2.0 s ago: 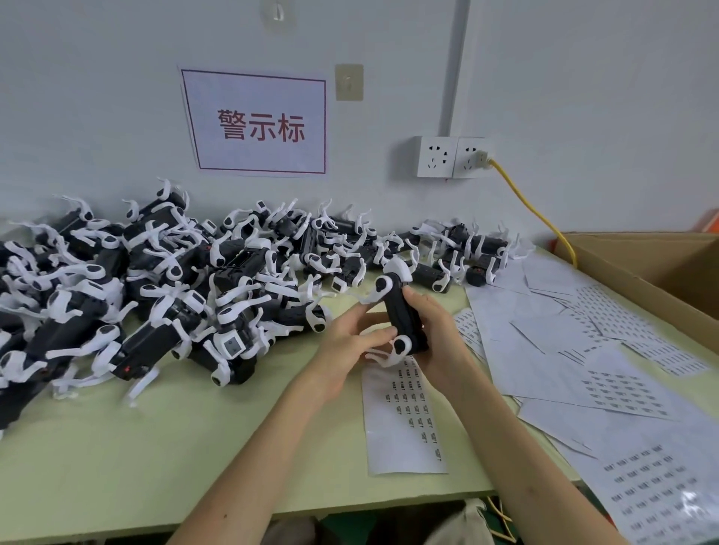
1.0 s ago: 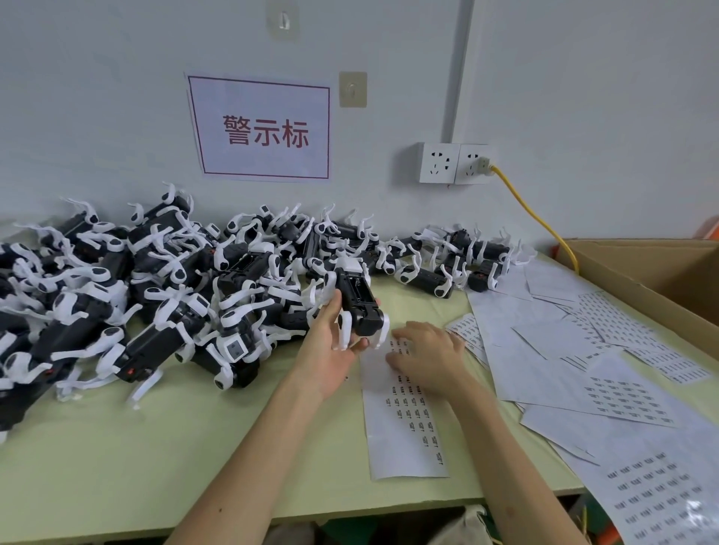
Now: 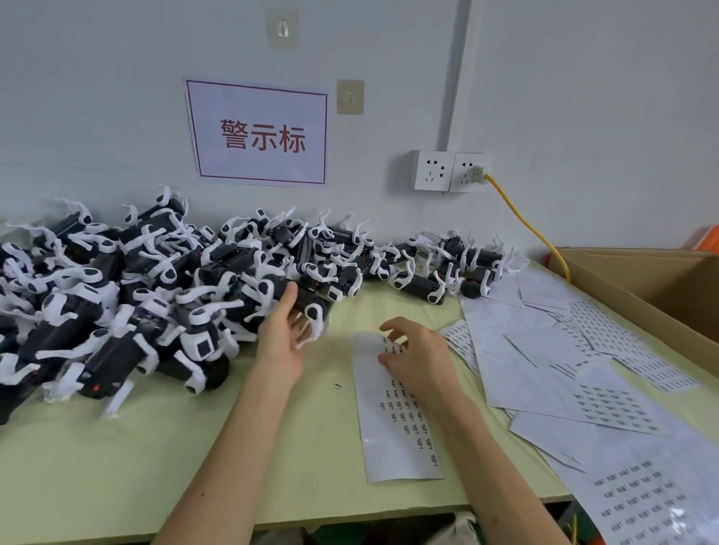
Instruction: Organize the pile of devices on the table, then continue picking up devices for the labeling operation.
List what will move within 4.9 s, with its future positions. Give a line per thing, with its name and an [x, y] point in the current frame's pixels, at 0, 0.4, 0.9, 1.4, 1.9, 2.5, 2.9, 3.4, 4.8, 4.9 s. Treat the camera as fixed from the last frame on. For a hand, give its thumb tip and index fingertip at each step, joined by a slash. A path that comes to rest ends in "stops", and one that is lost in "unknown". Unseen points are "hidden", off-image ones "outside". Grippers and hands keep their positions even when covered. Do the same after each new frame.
black and white toy robot dog: [297, 301] [320, 314] [355, 338] [353, 336] [351, 330] [356, 338] [342, 324] [355, 327] [335, 307] [339, 310]
narrow white sticker sheet: [395, 407] [401, 390] [401, 386] [385, 390] [380, 388] [366, 396] [362, 385] stops
left hand: [302, 285]/[307, 289] [332, 304]/[342, 307] [362, 334]/[382, 326] [362, 329]/[381, 321] [358, 323]/[377, 317] [367, 332]/[384, 331] [355, 312]/[360, 310] [361, 320]/[377, 322] [341, 294]/[353, 298] [344, 296]/[357, 294]
right hand: [382, 353]/[381, 326] [393, 334]/[396, 307] [385, 317]/[383, 310] [381, 322]/[383, 321] [388, 318]/[383, 326] [392, 325]/[386, 331] [406, 319]/[399, 300] [387, 323]/[387, 295] [352, 341]/[367, 298] [348, 345]/[371, 295]

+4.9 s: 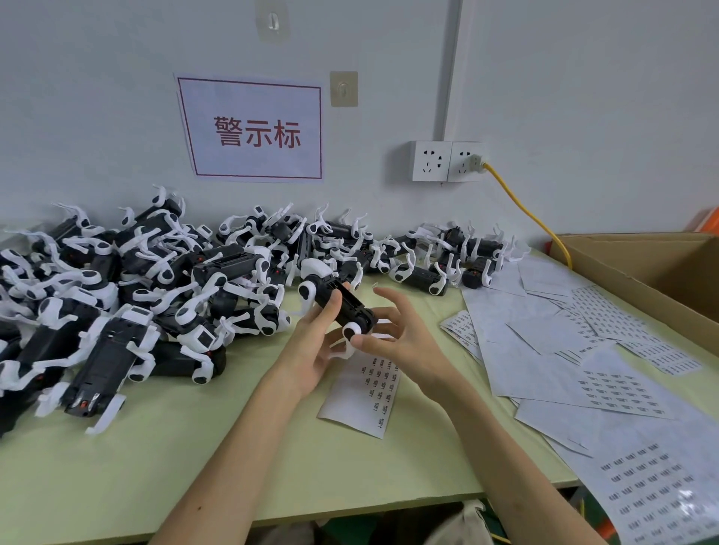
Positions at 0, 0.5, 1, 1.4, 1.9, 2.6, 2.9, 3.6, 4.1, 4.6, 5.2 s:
black and white toy robot dog: [340, 305] [388, 279] [353, 318] [351, 314] [359, 322] stops
left hand: [344, 290]/[357, 288] [348, 325]/[363, 315] [350, 305]/[370, 310] [343, 303]/[363, 305] [360, 310]/[373, 299] [365, 312]/[374, 297] [366, 314]/[374, 297] [366, 314]/[376, 297] [365, 313]/[375, 297] [366, 313]/[376, 297] [361, 311]/[383, 307]
right hand: [350, 339]/[371, 289] [422, 292]/[409, 276] [400, 295]/[400, 285] [381, 310]/[380, 315] [386, 303]/[383, 316] [384, 302]/[380, 317] [384, 303]/[380, 318] [384, 303]/[380, 317] [382, 306]/[381, 316] [382, 307]/[382, 317] [376, 304]/[380, 326]

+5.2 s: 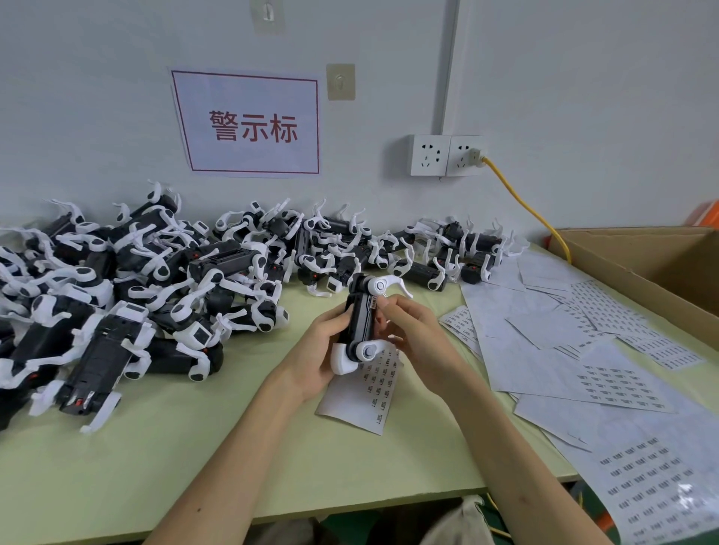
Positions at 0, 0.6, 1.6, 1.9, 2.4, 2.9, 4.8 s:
left hand: [359, 306]/[381, 303] [364, 307]/[387, 303] [352, 322]/[379, 327] [336, 310]/[347, 327] unknown
right hand: [374, 300]/[378, 322] [371, 301]/[374, 324] [413, 280]/[392, 275] [381, 315]/[377, 321] unknown

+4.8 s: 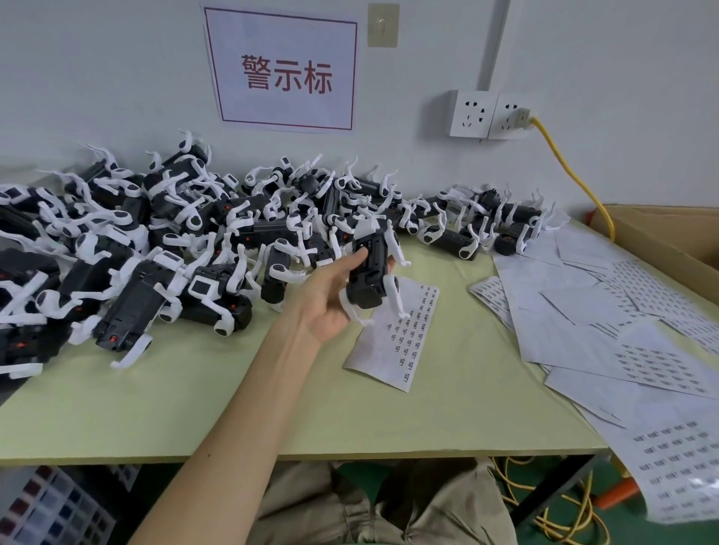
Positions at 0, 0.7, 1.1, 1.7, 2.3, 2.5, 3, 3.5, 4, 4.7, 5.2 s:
black and white toy robot dog: hidden hidden hidden hidden [377, 251] [387, 254] [373, 255] [384, 255] [427, 248] [437, 227] [444, 248]
narrow white sticker sheet: [394, 333] [394, 333] [394, 333] [394, 333] [394, 333] [394, 333] [394, 333] [394, 333] [394, 333] [390, 342] [390, 284]

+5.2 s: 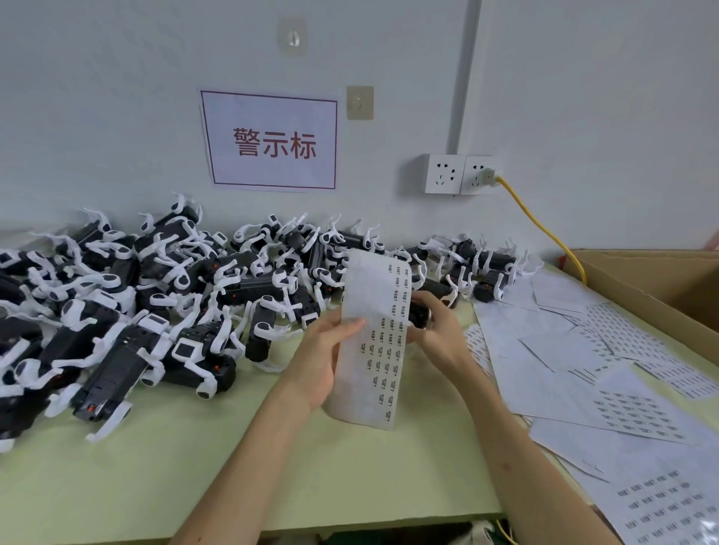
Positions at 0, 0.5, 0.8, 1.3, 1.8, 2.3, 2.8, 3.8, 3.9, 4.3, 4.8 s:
black and white toy robot dog: [413, 312] [384, 306] stops
narrow white sticker sheet: [371, 340] [368, 349] [370, 349] [366, 360] [356, 364] [367, 371] [366, 386] [371, 404] stops
left hand: [369, 323]/[379, 315] [362, 332]/[360, 315] [366, 327]/[366, 314] [364, 331]/[371, 321] [363, 336]/[373, 336] [372, 341]/[367, 309] [346, 344]/[329, 308] [368, 328]/[372, 329] [368, 328]/[370, 329] [361, 318]/[372, 311] [315, 322]/[320, 301]
right hand: [402, 336]/[398, 302] [395, 313]/[387, 292] [391, 313]/[381, 302] [374, 317]/[374, 307] [387, 319]/[383, 322] [404, 304]/[396, 292] [413, 309]/[400, 286] [384, 326]/[367, 298] [383, 327]/[366, 300] [374, 315]/[372, 318] [393, 306]/[436, 271]

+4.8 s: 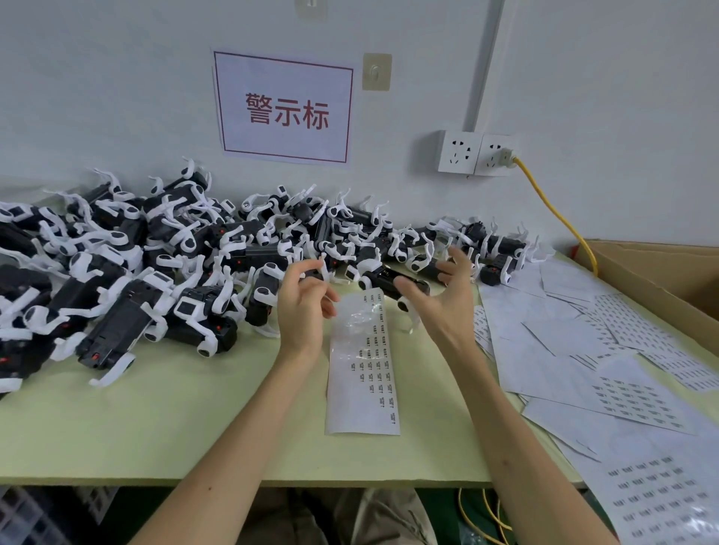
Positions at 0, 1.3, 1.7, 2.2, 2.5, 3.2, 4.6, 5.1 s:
black and white toy robot dog: [393, 283] [355, 276] [362, 290] [367, 294] [368, 293] [367, 293] [357, 295] [358, 300]
left hand: [318, 290]/[323, 269] [345, 276]/[369, 287] [360, 290]/[372, 285] [364, 297]/[371, 288] [365, 296]/[371, 285] [366, 299]/[370, 286] [366, 287]/[382, 307] [365, 286]/[389, 307]
right hand: [397, 278]/[443, 247] [420, 265]/[417, 263] [379, 287]/[378, 295] [380, 288]/[378, 294] [379, 289]/[378, 295] [376, 289]/[376, 297] [368, 293]/[377, 303] [365, 296]/[369, 296]

